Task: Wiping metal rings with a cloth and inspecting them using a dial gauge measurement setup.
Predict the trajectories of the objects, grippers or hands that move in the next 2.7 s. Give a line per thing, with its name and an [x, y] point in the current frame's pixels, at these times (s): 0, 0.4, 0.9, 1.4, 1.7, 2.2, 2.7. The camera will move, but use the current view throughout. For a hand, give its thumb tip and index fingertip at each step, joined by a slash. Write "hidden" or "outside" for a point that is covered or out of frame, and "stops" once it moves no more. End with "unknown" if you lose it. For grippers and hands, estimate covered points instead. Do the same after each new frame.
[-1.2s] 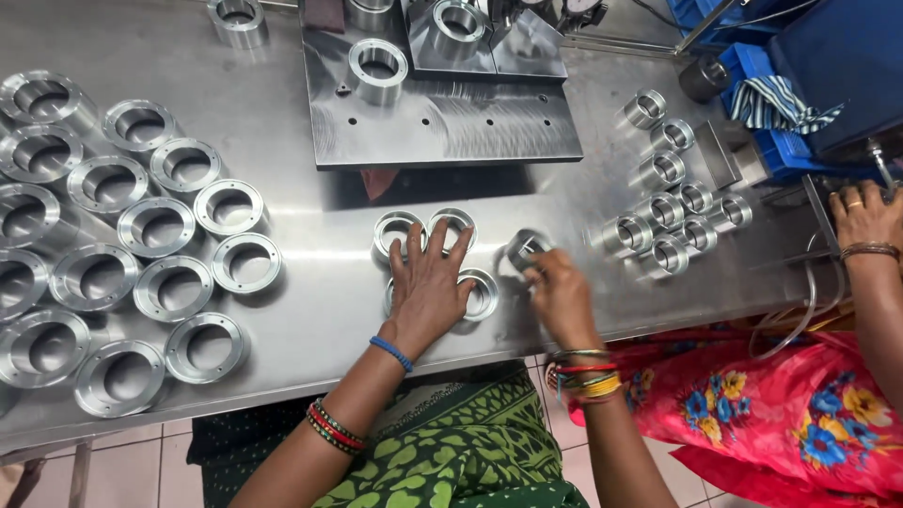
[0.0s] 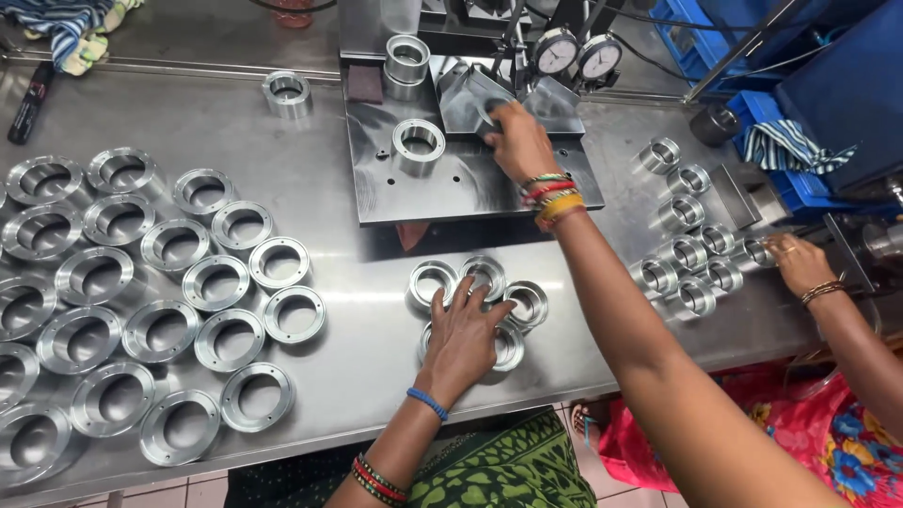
small shiny metal ring: [492, 116] [550, 106] [554, 85] stops
right hand: [491, 136]/[493, 116] [555, 124]/[550, 112] [555, 98]/[543, 79] [659, 33]/[660, 26] [615, 19]/[601, 36] outside/[590, 33] outside/[589, 15]

